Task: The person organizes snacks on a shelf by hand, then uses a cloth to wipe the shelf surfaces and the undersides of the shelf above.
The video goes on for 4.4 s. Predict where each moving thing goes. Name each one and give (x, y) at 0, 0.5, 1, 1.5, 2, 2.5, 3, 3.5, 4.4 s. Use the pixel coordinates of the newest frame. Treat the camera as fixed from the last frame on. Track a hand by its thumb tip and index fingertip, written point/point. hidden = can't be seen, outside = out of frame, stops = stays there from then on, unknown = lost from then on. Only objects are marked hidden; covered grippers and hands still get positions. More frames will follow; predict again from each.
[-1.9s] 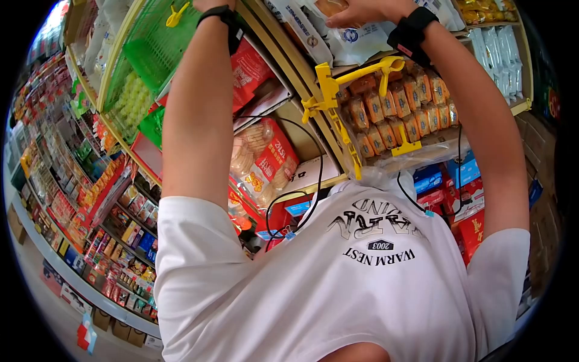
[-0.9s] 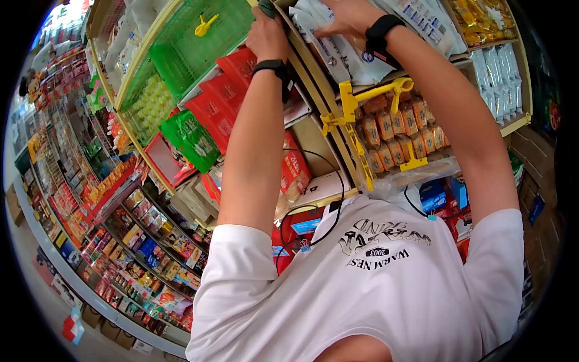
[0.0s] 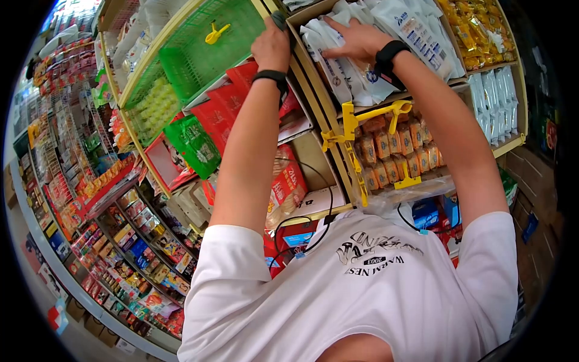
dark green cloth: (279, 20) (280, 23) (282, 26) (287, 33) (292, 40) outside stops
white bread snack bags: (362, 68) (359, 69) (359, 69) (359, 68) (359, 69) (356, 70) (354, 66) (358, 54) (358, 54)
left hand: (287, 25)/(270, 23) (274, 2)/(262, 4) (290, 33)/(272, 28) (275, 8)/(263, 9) (301, 45)/(282, 40) outside stops
right hand: (325, 54)/(325, 14) (323, 53)/(326, 14) (323, 57)/(329, 17) (322, 56)/(327, 17) (323, 58)/(329, 14) (323, 54)/(326, 15) (325, 55)/(328, 16) outside outside

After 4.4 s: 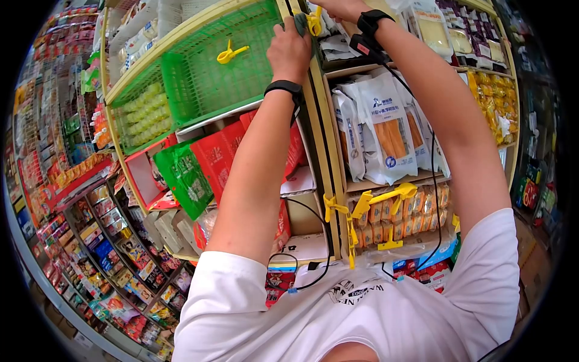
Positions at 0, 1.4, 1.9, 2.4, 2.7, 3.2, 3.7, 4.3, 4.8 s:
dark green cloth: (300, 24) outside (292, 6) (295, 6) (297, 13) (298, 12) (294, 8) (290, 3) outside
yellow clip sign holder: (314, 20) (333, 16) (333, 18) (338, 17) (338, 16) (333, 18) (318, 28) (337, 15) (340, 14)
left hand: (307, 29)/(291, 24) outside outside outside (301, 4)/outside (300, 1)/outside outside outside outside
right hand: outside (321, 16)/(322, 21) (319, 16)/(320, 20) (322, 16)/(324, 23) (323, 17)/(324, 22) (321, 17)/(323, 25) (322, 19)/(325, 31) (321, 12)/(318, 22) (323, 16)/(319, 24)

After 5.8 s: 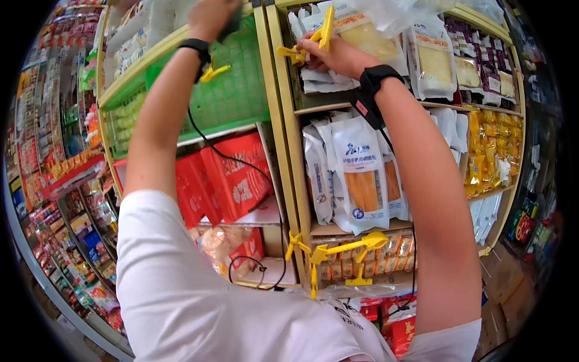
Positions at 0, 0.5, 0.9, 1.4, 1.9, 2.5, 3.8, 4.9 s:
dark green cloth: (233, 20) (212, 29) (243, 19) (243, 18) (244, 17) hidden (160, 50) hidden
yellow clip sign holder: (318, 38) (319, 36) (305, 34) stops
left hand: outside/(227, 2) (208, 6)/(204, 13) outside/(233, 2) outside outside outside (153, 38)/(148, 43) outside/(236, 4)
right hand: (299, 40)/(300, 50) (298, 40)/(298, 49) (241, 20)/(248, 13) (269, 26)/outside (259, 14)/outside (265, 19)/outside (270, 21)/outside (271, 23)/outside

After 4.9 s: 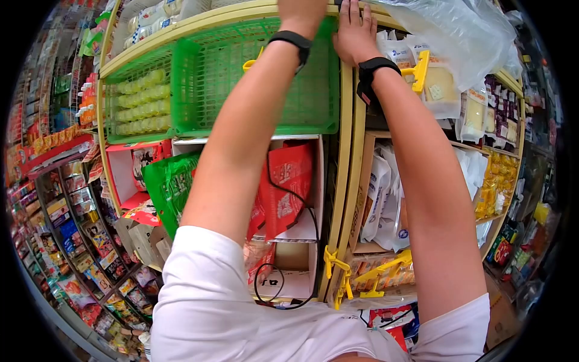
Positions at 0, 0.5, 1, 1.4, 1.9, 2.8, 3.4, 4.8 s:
dark green cloth: hidden (225, 18) (318, 13) (275, 5) (247, 18) (335, 7) hidden outside
left hand: outside outside/(220, 5) outside outside outside outside outside outside
right hand: (341, 32)/(347, 2) (339, 30)/outside (342, 32)/(343, 3) (339, 27)/(346, 2) (339, 27)/(345, 2) (338, 23)/outside (337, 20)/outside outside/(405, 346)

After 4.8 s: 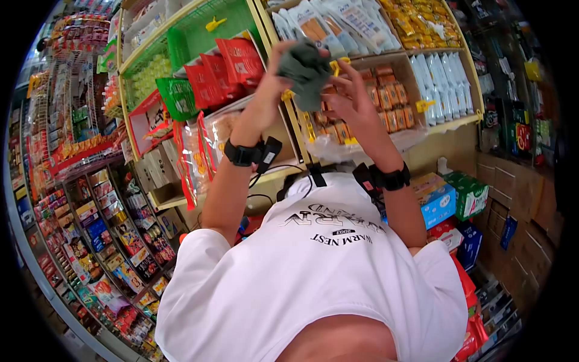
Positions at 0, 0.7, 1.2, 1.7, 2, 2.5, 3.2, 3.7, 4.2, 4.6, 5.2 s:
dark green cloth: (305, 72) (297, 172) (247, 206) (251, 222) (311, 215) (384, 203) (448, 179) (479, 171) (497, 136) (500, 136) (510, 101)
left hand: (291, 75)/(304, 41) (288, 178)/(275, 162) (234, 220)/(232, 219) (216, 203)/(223, 204) (301, 224)/(309, 213) (385, 212)/(388, 181) (442, 189)/(453, 164) (476, 179)/(493, 159) (498, 144)/(496, 125) (498, 140)/(499, 123) (513, 108)/(512, 93)
right hand: (332, 92)/(337, 65) (312, 151)/(310, 160) (245, 183)/(249, 187) (266, 210)/(272, 204) (318, 210)/(314, 197) (400, 198)/(387, 185) (465, 185)/(458, 183) (487, 161)/(472, 156) (500, 124)/(492, 124) (505, 123)/(496, 126) (511, 90)/(501, 91)

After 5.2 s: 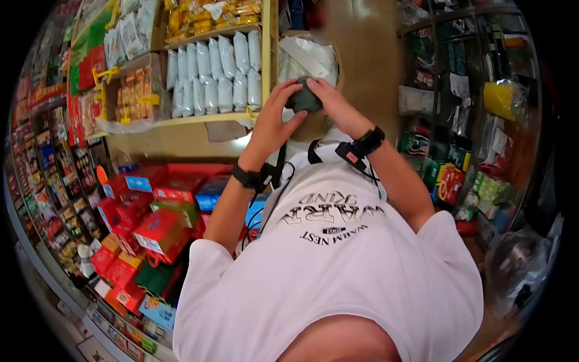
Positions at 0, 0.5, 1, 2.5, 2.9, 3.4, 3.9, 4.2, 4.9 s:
dark green cloth: (305, 97) (349, 72) (405, 6) outside outside outside outside outside outside
left hand: (303, 110)/(302, 80) (338, 84)/(334, 57) (412, 8)/outside outside outside outside outside outside outside
right hand: (311, 76)/(303, 80) (348, 57)/(346, 56) outside outside outside outside outside outside outside

